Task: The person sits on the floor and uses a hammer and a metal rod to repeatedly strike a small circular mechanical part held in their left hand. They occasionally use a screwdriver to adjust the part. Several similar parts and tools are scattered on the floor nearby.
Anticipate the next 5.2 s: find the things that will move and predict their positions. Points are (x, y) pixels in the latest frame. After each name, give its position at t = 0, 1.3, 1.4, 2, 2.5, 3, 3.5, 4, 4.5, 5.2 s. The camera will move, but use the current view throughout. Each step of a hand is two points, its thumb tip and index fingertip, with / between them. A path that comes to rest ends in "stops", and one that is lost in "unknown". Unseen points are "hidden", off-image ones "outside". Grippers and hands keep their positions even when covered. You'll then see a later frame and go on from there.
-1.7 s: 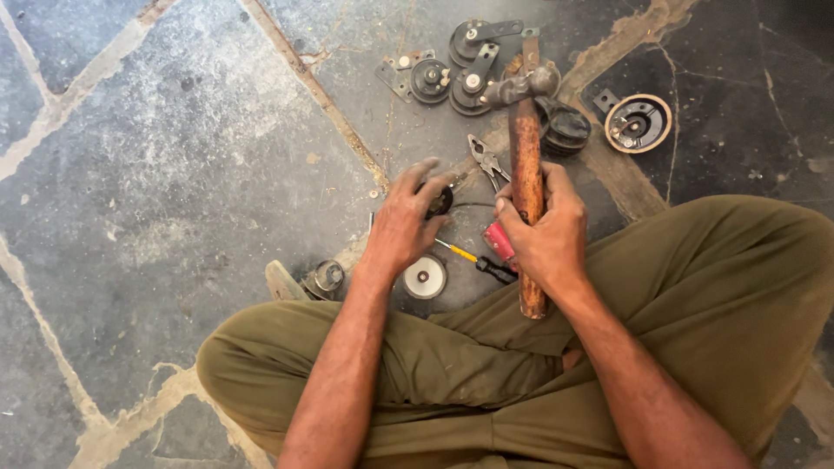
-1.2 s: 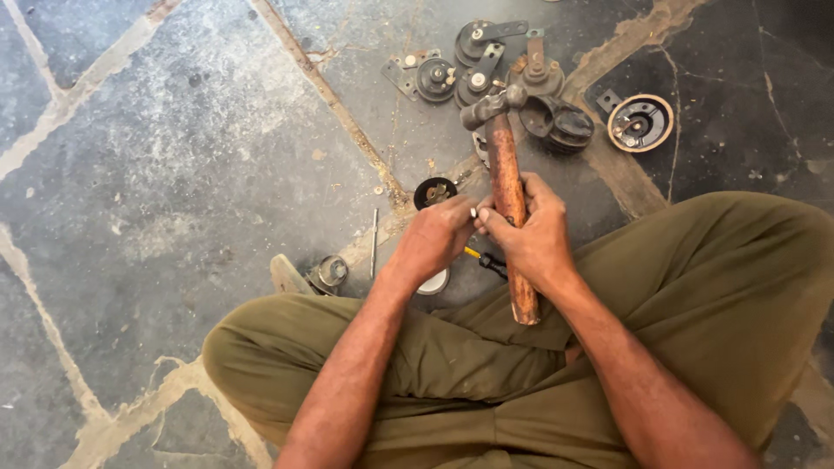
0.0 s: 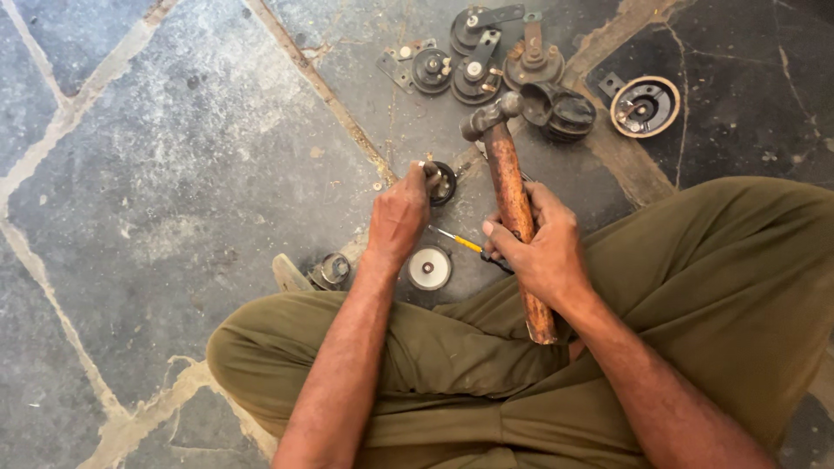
ball-peen hammer with wooden handle: (513, 208) (511, 210) (509, 210) (476, 196) (448, 195) (435, 206) (458, 206) (472, 140) (445, 175) (451, 162)
short dark metal punch rod: (429, 173) (413, 156) (415, 158) (442, 153) (443, 151) (445, 155) (446, 160) (448, 161) (444, 193) hidden
left hand: (431, 179)/(423, 176) (426, 168)/(417, 165) (427, 171)/(419, 166) (427, 174)/(433, 160) (433, 171)/(435, 162) (437, 172)/(440, 162) (433, 174)/(439, 159) (444, 174)/(440, 167) (455, 211)/(444, 160) (435, 215)/(422, 160)
right hand: (489, 223)/(499, 197) (495, 226)/(511, 202) (496, 227)/(510, 202) (483, 220)/(507, 150) (450, 201)/(457, 123) (445, 205)/(449, 124) (467, 215)/(476, 149) (471, 152)/(483, 100) (461, 204)/(456, 187) (491, 217)/(500, 211)

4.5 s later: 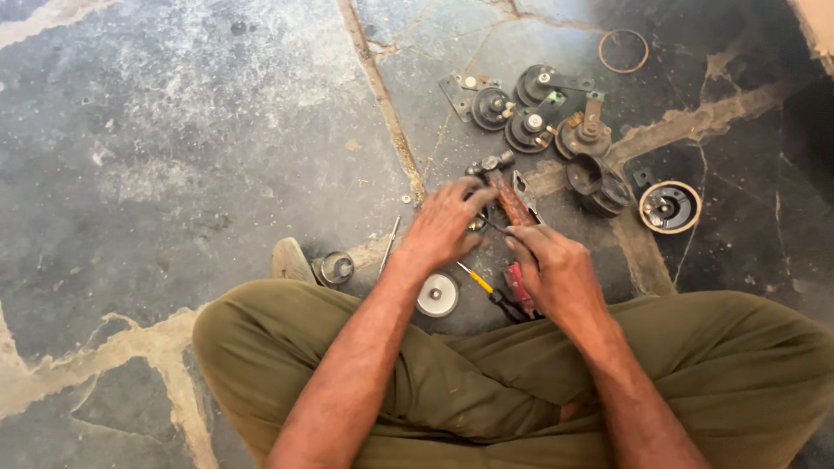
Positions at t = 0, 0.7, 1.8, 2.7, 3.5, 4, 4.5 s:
ball-peen hammer with wooden handle: (517, 212) (527, 202) (527, 202) (555, 183) (578, 282) (563, 279) (591, 305)
short dark metal punch rod: (496, 227) hidden hidden (477, 193) (494, 209) (473, 189) (499, 211)
small round black open horn housing: (472, 212) (473, 215) hidden (493, 217) (481, 213) (475, 212) (482, 208)
left hand: (480, 243)/(489, 193) (455, 241)/(463, 186) (488, 229)/(507, 211) (483, 210)/(483, 202) (478, 216)/(487, 206) (473, 199)/(464, 195) (483, 218)/(490, 205)
right hand: (511, 241)/(510, 224) (525, 259)/(531, 256) (516, 246)/(515, 221) (541, 194)/(559, 179) (560, 297)/(600, 245) (552, 295)/(565, 258) (571, 321)/(610, 278)

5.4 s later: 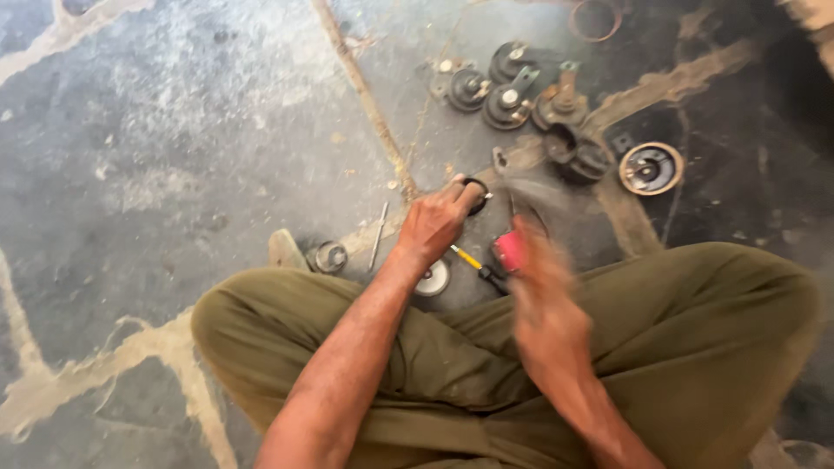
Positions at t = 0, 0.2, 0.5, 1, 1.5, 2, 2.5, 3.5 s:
ball-peen hammer with wooden handle: (541, 267) (547, 259) (510, 260) (534, 193) (501, 192) stops
short dark metal punch rod: (482, 198) (478, 192) (478, 193) (478, 195) (483, 203) (493, 214) (490, 214) hidden
small round black open horn housing: (469, 197) (465, 192) (465, 199) (465, 197) (462, 204) (466, 210) (455, 208) (465, 213)
left hand: (464, 201)/(474, 191) (458, 198)/(469, 189) (458, 198)/(470, 183) (464, 201)/(467, 194) (463, 207)/(472, 198) (459, 202)/(463, 190) (448, 198)/(450, 190) (473, 202)/(479, 185)
right hand: (515, 287)/(529, 237) (532, 284)/(569, 237) (501, 282)/(532, 231) (525, 221)/(551, 172) (493, 188)/(498, 152) (516, 226)/(523, 226) (525, 224)/(525, 215) (490, 213)/(497, 166)

